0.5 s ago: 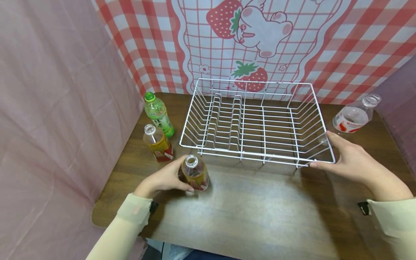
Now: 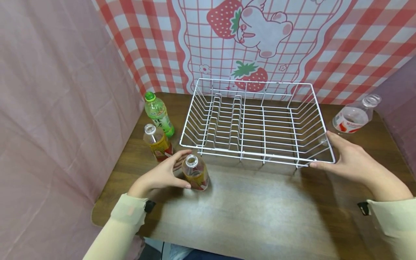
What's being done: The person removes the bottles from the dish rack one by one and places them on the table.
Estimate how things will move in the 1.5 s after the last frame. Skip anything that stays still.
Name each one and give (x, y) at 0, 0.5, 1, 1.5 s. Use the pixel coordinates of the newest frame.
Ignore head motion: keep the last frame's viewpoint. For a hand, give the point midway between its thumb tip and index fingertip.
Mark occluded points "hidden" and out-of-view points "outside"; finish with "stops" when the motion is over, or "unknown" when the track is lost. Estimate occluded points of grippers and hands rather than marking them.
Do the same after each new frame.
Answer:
left hand: (196, 167) (192, 164) (187, 160) (184, 155)

